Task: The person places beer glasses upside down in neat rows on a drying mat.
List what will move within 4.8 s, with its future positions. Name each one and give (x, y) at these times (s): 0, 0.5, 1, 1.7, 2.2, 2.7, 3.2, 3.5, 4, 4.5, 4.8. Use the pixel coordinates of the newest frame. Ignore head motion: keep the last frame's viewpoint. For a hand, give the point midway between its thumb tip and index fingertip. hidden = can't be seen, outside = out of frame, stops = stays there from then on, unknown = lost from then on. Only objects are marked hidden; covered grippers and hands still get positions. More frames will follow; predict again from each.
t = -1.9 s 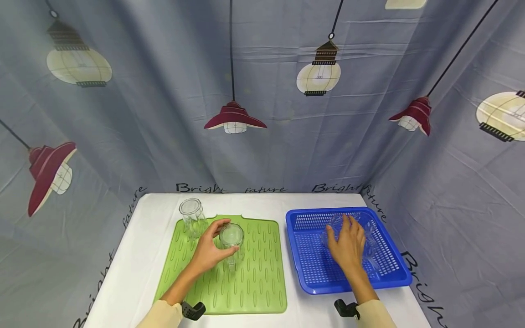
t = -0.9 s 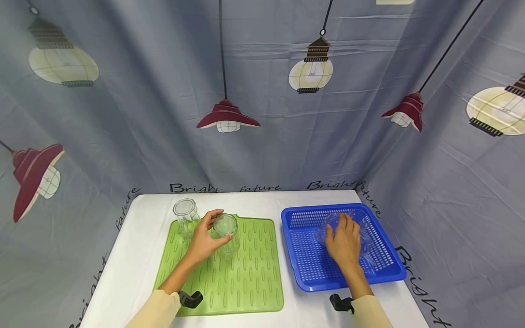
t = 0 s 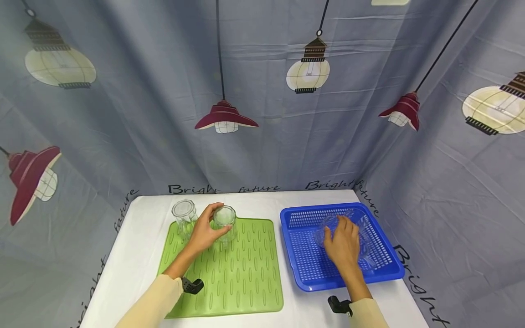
left hand: (233, 215) (234, 213) (235, 210) (234, 209) (221, 223) (203, 242) (192, 260) (193, 267) stops

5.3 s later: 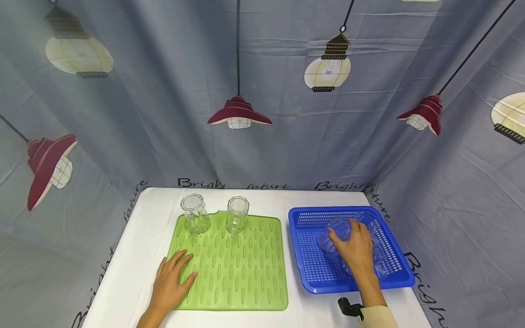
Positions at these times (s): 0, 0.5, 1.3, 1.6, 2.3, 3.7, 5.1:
clear glass beer mug: (333, 235) (332, 234) (331, 232) (329, 231) (321, 229) (299, 227) (284, 231)
left hand: (201, 265) (201, 265) (201, 265) (201, 265) (201, 265) (202, 264) (247, 253)
right hand: (347, 225) (346, 224) (345, 221) (343, 221) (333, 220) (309, 217) (292, 221)

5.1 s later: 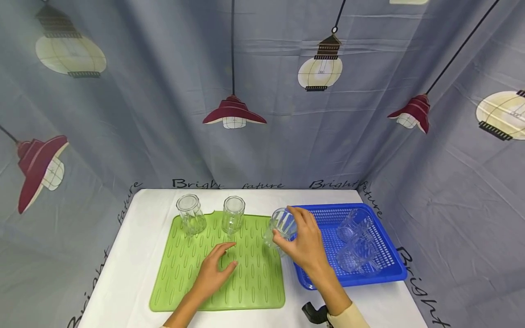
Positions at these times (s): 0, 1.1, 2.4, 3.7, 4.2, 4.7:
clear glass beer mug: (280, 229) (268, 238) (264, 244) (261, 247) stops
left hand: (243, 253) (255, 251) (267, 253) (262, 255) (260, 253) (257, 251)
right hand: (288, 219) (276, 228) (270, 235) (274, 235) (281, 233) (285, 233)

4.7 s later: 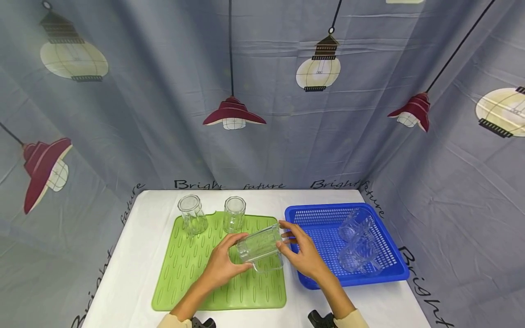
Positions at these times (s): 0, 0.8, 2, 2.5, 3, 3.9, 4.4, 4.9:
clear glass beer mug: (259, 245) (247, 252) (256, 244) (258, 244) (260, 241) (267, 228) (267, 221) (268, 219)
left hand: (257, 250) (258, 247) (265, 237) (268, 237) (270, 232) (276, 222) (277, 215) (278, 213)
right hand: (285, 232) (293, 233) (321, 233) (345, 237) (369, 242) stops

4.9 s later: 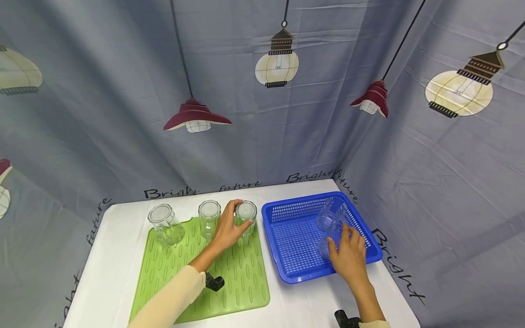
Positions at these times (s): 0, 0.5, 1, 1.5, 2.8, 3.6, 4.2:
left hand: (254, 212) (254, 206) (253, 208) (250, 210) (188, 261) (167, 281) (166, 282)

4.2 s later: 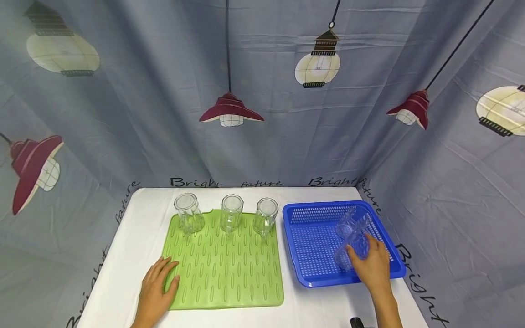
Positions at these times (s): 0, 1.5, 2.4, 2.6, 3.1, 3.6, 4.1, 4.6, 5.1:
clear glass beer mug: (350, 252) (344, 242) (331, 238) (327, 237) (317, 235) (304, 235) (295, 235) (283, 237) (275, 238)
right hand: (365, 243) (355, 233) (341, 229) (337, 228) (325, 226) (313, 225) (304, 226) (290, 228) (282, 230)

